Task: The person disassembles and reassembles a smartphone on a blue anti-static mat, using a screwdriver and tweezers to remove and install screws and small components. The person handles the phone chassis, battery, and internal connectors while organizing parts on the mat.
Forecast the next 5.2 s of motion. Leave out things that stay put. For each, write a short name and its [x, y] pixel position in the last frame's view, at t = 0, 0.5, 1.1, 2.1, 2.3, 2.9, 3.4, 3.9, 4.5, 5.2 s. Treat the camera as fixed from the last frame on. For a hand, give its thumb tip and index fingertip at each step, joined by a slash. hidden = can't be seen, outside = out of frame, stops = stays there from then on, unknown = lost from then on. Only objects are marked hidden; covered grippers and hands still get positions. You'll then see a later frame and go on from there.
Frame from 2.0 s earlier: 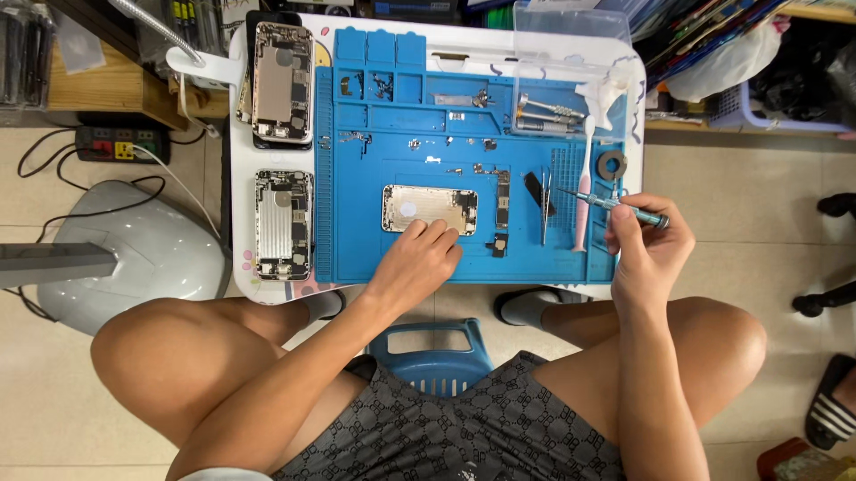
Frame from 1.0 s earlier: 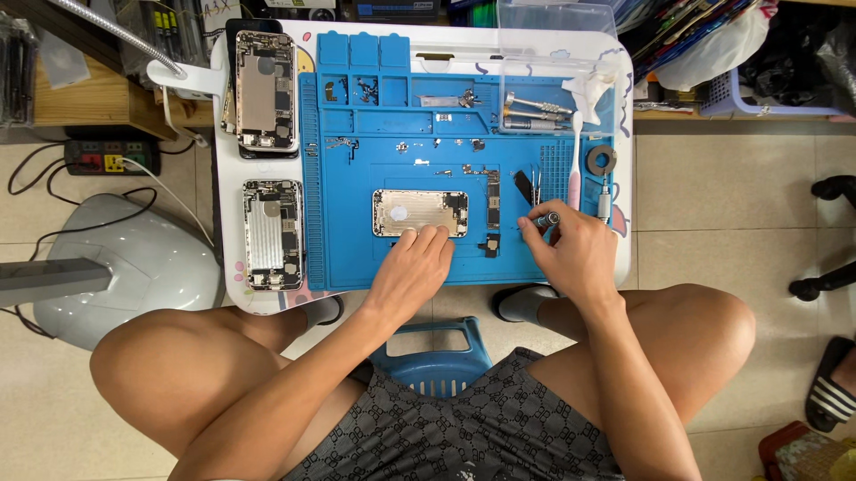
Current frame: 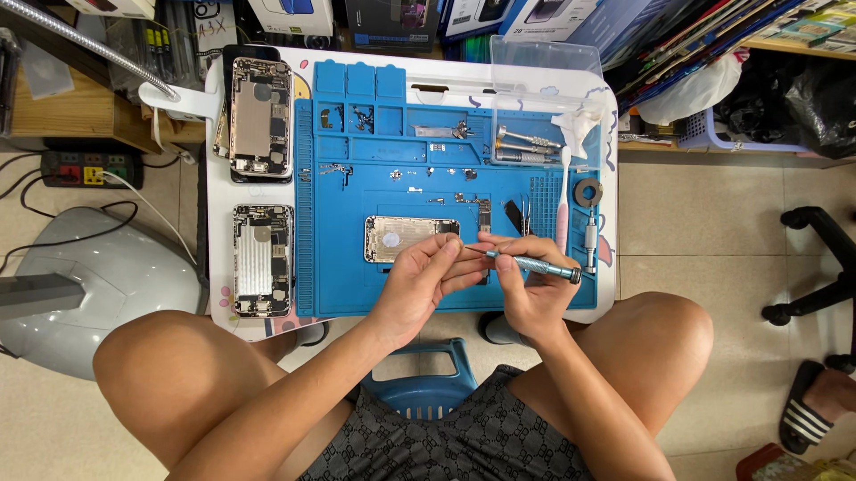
blue metal precision screwdriver: [530, 263] [526, 263] [530, 262] [519, 234] [501, 235] [486, 232] [486, 231] [486, 231] [479, 232] [477, 231]
left hand: [459, 240]/[469, 245] [460, 243]/[471, 246] [462, 247]/[472, 250] [465, 287]/[449, 254] [470, 290]/[449, 246] [468, 288]/[448, 243] [467, 289]/[448, 243] [469, 288]/[449, 243] [470, 293]/[449, 244] [472, 297]/[450, 244]
right hand: [497, 251]/[503, 253] [492, 250]/[498, 253] [494, 248]/[500, 250] [494, 225]/[494, 231] [477, 230]/[482, 234] [465, 230]/[472, 234] [464, 229]/[470, 233] [463, 230]/[470, 234] [457, 229]/[462, 231] [462, 225]/[462, 220]

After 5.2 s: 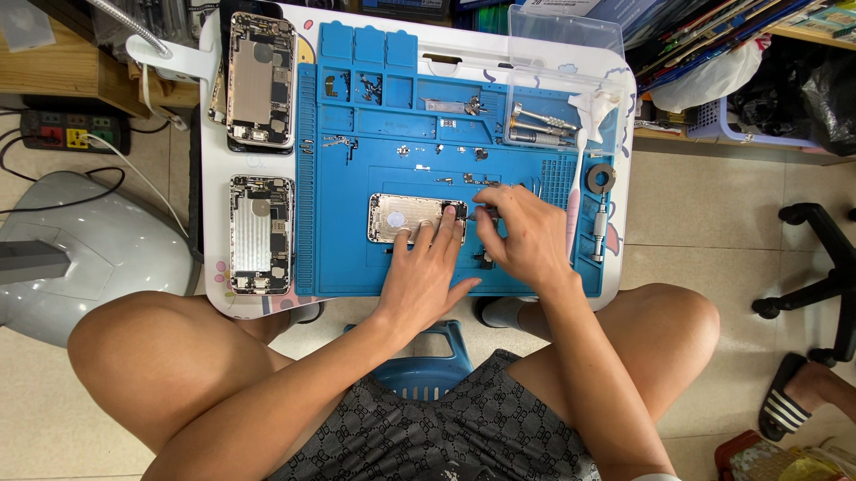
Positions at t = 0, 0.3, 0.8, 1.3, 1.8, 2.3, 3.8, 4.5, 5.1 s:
blue metal precision screwdriver: [490, 212] [485, 210] [467, 214] [468, 207] [471, 211] hidden [473, 210] stops
left hand: [478, 281]/[458, 225] [480, 280]/[461, 225] [479, 281]/[460, 226] [475, 274]/[456, 224] [469, 274]/[456, 225] [468, 274]/[456, 226] [457, 270]/[454, 228] [460, 268]/[457, 230] [460, 260]/[458, 226]
right hand: [474, 205]/[474, 200] [474, 204]/[474, 196] [472, 206]/[475, 210] [467, 206]/[472, 202] [473, 208]/[477, 205] [472, 207]/[474, 198] [476, 209]/[480, 207] [475, 208]/[487, 213] [470, 213]/[474, 205]

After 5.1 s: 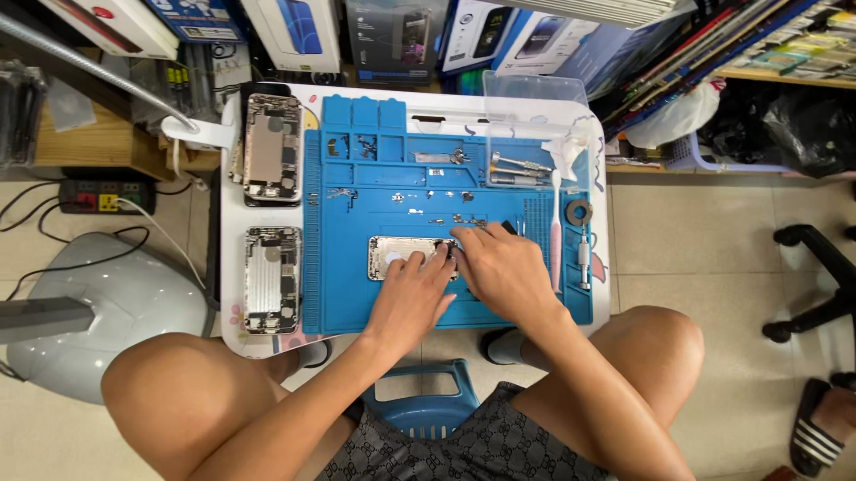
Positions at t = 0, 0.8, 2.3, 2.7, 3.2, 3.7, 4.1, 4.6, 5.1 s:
blue metal precision screwdriver: [457, 244] [494, 244] [581, 251] [577, 248] [576, 249] [595, 247] [587, 237] [593, 232] [567, 241]
left hand: [453, 293]/[450, 262] [449, 292]/[446, 263] [451, 279]/[448, 264] [453, 278]/[451, 254] [453, 277]/[451, 251] [451, 278]/[448, 256] [453, 274]/[448, 255] [433, 269]/[435, 266] [430, 290]/[420, 300]
right hand: [457, 248]/[461, 241] [481, 236]/[478, 219] [570, 254]/[576, 236] [569, 253]/[573, 238] [566, 256]/[570, 241] [598, 249]/[594, 233] [591, 241]/[581, 230] [593, 261]/[597, 208] [563, 233]/[550, 230]

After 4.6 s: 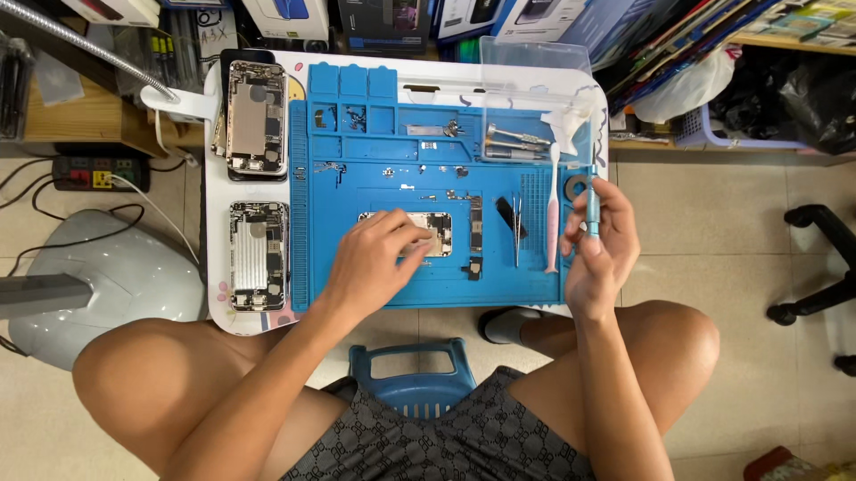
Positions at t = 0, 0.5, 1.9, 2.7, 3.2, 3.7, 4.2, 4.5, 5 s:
blue metal precision screwdriver: [591, 207] [563, 217] [545, 227] [542, 228] [540, 228] [539, 227] [533, 228] [528, 228] [525, 227]
left hand: [425, 245]/[426, 242] [423, 267]/[412, 277] [421, 270]/[425, 272] [413, 261]/[417, 264] [415, 271]/[410, 275] [414, 272]/[410, 276] [416, 271]/[405, 275] [411, 270]/[408, 276] [431, 249]/[438, 257]
right hand: [588, 237]/[596, 182] [559, 207]/[546, 205] [534, 222]/[526, 223] [529, 222]/[522, 223] [527, 223]/[520, 224] [526, 222]/[521, 224] [523, 223]/[516, 225] [513, 223]/[507, 226] [517, 228]/[508, 224]

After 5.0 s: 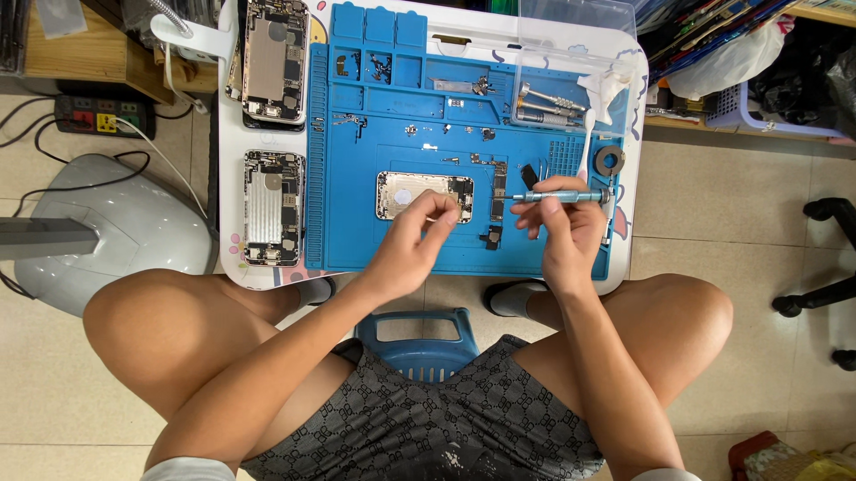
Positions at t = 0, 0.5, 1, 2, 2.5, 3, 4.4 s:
blue metal precision screwdriver: [558, 196] [534, 212] [528, 214] [543, 201] [543, 202] [542, 203] [523, 202]
left hand: [455, 214]/[460, 224] [460, 201]/[474, 205] [462, 202]/[474, 204] [492, 221]/[491, 200] [487, 214]/[490, 204] [484, 212]/[488, 204] [460, 232]/[455, 207]
right hand: [550, 196]/[538, 193] [515, 206]/[513, 204] [504, 209]/[507, 208] [537, 194]/[526, 198] [538, 193]/[527, 198] [534, 194]/[525, 200] [501, 194]/[501, 199]

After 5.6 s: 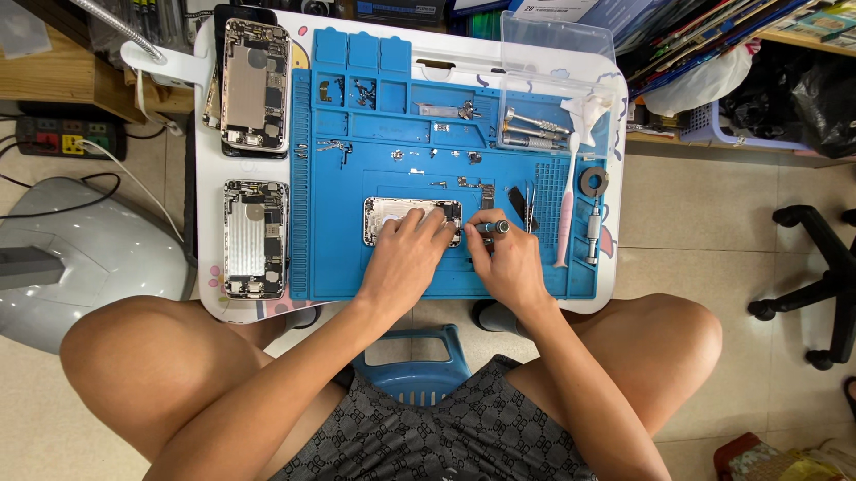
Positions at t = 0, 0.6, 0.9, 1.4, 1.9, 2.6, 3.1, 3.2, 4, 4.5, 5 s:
blue metal precision screwdriver: [490, 228] [485, 227] [484, 229] [486, 227] [484, 224] [472, 221] [468, 223] [468, 222] hidden hidden hidden
right hand: [468, 226]/[474, 227] [468, 226]/[473, 228] [467, 226]/[472, 227] [467, 225]/[472, 227] [465, 224]/[481, 197] [469, 214]/[467, 207] stops

